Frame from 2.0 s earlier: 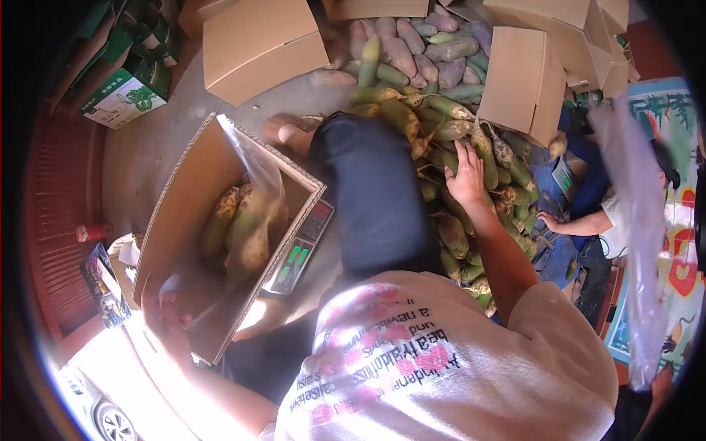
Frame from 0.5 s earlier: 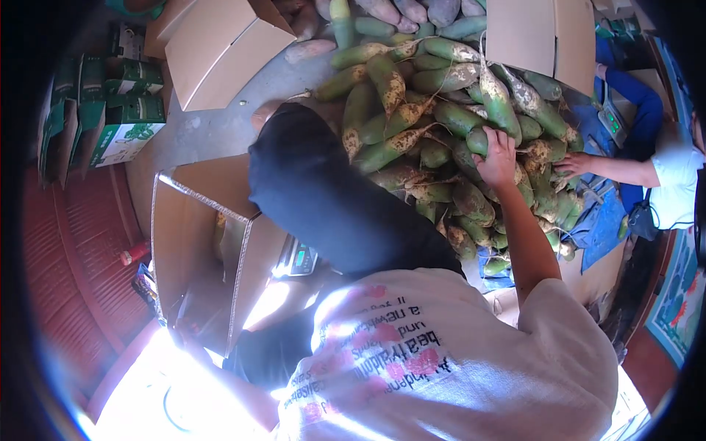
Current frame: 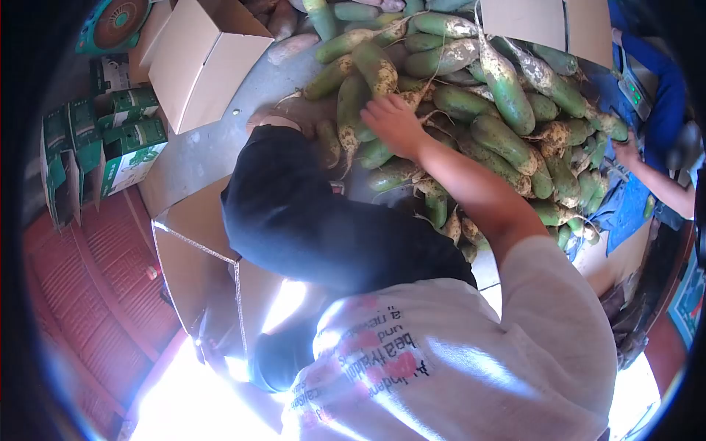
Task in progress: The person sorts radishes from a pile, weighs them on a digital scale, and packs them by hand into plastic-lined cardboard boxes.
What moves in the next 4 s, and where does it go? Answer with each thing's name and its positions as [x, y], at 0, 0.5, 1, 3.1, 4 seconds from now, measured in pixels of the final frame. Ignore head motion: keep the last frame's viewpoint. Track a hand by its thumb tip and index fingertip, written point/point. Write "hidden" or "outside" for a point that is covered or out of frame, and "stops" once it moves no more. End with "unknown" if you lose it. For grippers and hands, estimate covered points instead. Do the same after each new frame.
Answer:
clear plastic box liner: [273, 199] [273, 199] [273, 199] [273, 199] [260, 247]
left hand: [199, 335]/[193, 329] [201, 335]/[194, 329] [205, 335]/[195, 331] [143, 320]/[149, 312] [234, 348]/[238, 348]
right hand: [381, 126]/[368, 112] [375, 118]/[371, 113] [395, 122]/[377, 114] [130, 334]/[110, 328] [240, 281]/[233, 271]

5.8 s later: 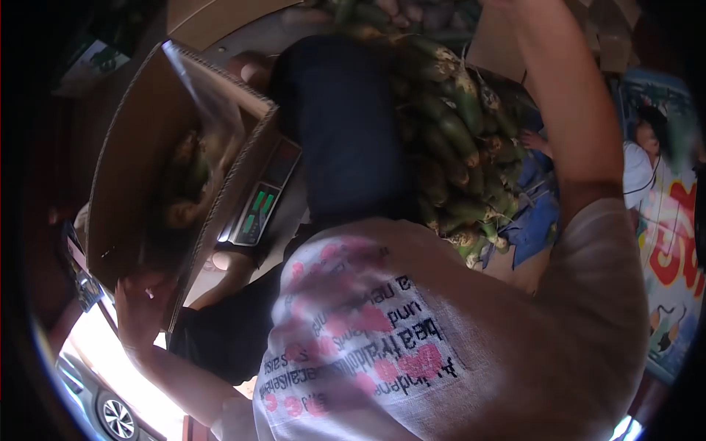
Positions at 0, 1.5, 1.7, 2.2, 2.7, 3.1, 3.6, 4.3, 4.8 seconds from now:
thick green radish: hidden hidden [413, 215] [427, 221] [505, 131] [495, 125] [482, 109] [476, 107] [490, 87]
left hand: [164, 279]/[161, 277] [146, 271]/[130, 242] [147, 275]/[130, 245] [203, 222]/[196, 174] [496, 136]/[481, 78] [501, 97]/[478, 87] [472, 75]/[449, 80] [465, 35]/[464, 50] [478, 41]/[470, 47]
right hand: outside [413, 226]/[414, 207] [411, 221]/[408, 205] [432, 236]/[424, 218] [538, 146]/[520, 134] [516, 143]/[501, 116] [483, 139]/[496, 102] [490, 131]/[500, 94] [491, 109]/[499, 80]

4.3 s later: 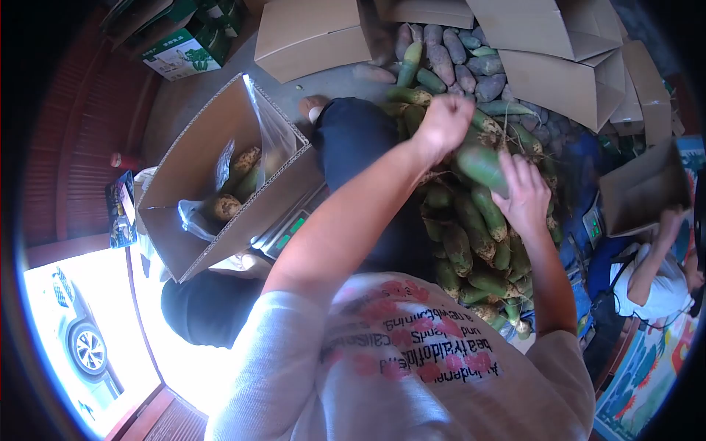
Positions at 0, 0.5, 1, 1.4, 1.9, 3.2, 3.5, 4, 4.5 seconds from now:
thick green radish: [485, 169] [502, 151] outside [231, 160] [265, 149] [277, 149] stops
clear plastic box liner: [237, 176] [237, 176] [232, 170] [225, 189] [221, 200] [234, 183] stops
left hand: [470, 98]/[470, 113] [485, 104]/[481, 111] [200, 190]/[199, 181] [190, 241]/[190, 248] [179, 253]/[181, 258] [153, 212]/[147, 203] [137, 213]/[128, 211] [148, 205]/[144, 192] [157, 197]/[155, 197]
right hand: [497, 194]/[504, 155] [500, 172]/[514, 145] [344, 14]/outside [229, 170]/[242, 142] [244, 161]/[263, 138] [327, 6]/outside [461, 141]/[467, 143] [457, 257]/[461, 256] [480, 205]/[495, 191]

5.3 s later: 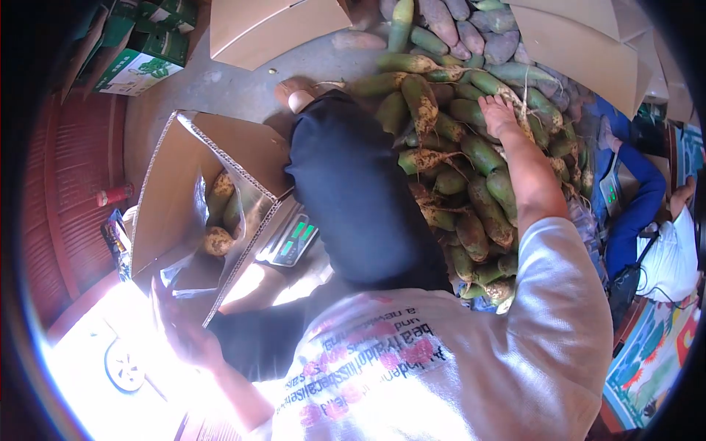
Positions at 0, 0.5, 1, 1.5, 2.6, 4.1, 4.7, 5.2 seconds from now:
large tapered green radish: [518, 123] [508, 108] [509, 123] [515, 58] [216, 205] stops
smooth oval green radish: hidden hidden hidden hidden hidden [497, 181] [507, 162] [524, 183]
clear plastic box liner: [221, 226] [221, 226] [221, 226] [221, 226] [206, 241] [226, 258] stops
left hand: [174, 310]/[153, 287] [475, 67]/[452, 62] [469, 86]/[466, 93] [239, 47]/[214, 1] [165, 298]/[156, 291] [125, 305]/[114, 293] [124, 306]/[112, 288] [127, 294]/[117, 275]
right hand: [492, 123]/[483, 100] [540, 155]/[519, 99] [527, 178]/[525, 116] [525, 107]/[539, 58] [228, 201]/[201, 193] [500, 205]/[513, 181] [501, 183]/[517, 160] [492, 200]/[497, 179]

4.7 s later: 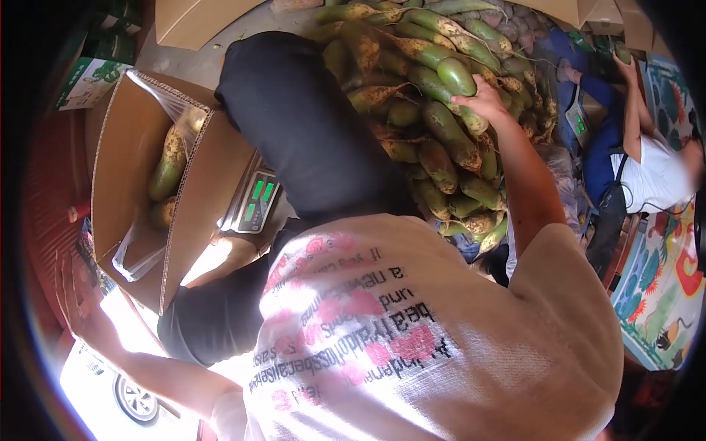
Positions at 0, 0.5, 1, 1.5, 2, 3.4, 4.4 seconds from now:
smooth oval green radish: [457, 78] [480, 97] [480, 97] [480, 97] [480, 97] [480, 97] hidden
small green radish with a thin root: hidden hidden [401, 163] [425, 67] [432, 89] hidden [382, 83]
left hand: [79, 272]/[68, 255] [82, 258]/[73, 242] [82, 253]/[74, 237] [84, 236]/[77, 218] [101, 217]/[96, 193] [113, 209]/[110, 190] [106, 213]/[106, 194]
right hand: [454, 99]/[468, 78] [448, 116]/[448, 94] [396, 151]/[393, 130] [445, 65]/[420, 61] [441, 87]/[435, 78] [427, 65]/[439, 46] [362, 81]/[358, 60]

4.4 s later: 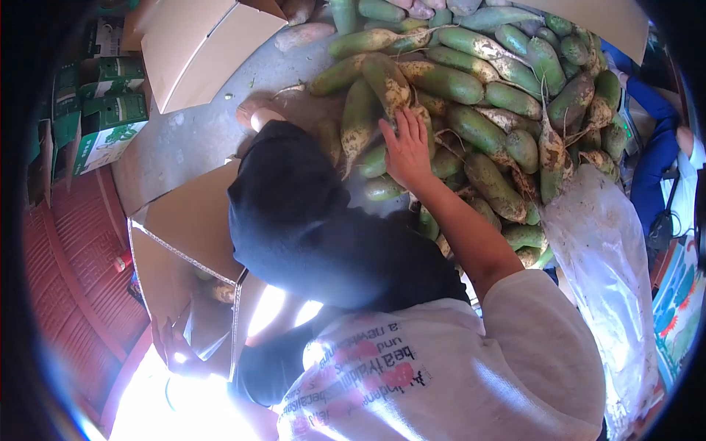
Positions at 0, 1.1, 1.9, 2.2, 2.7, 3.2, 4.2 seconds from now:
short green radish with a pale tip: [327, 140] [331, 157] [473, 109] [432, 116] stops
left hand: [169, 334]/[163, 318] [155, 346]/[155, 329] [167, 366]/[159, 347] [166, 374]/[160, 354] [175, 377]/[169, 365] [177, 374]/[174, 360] [188, 354]/[178, 345]
right hand: [394, 144]/[385, 120] [340, 148]/[316, 134] [496, 123]/[484, 117] [509, 131]/[523, 116] [568, 108]/[579, 105] [538, 98]/[541, 96] [485, 84]/[494, 84]

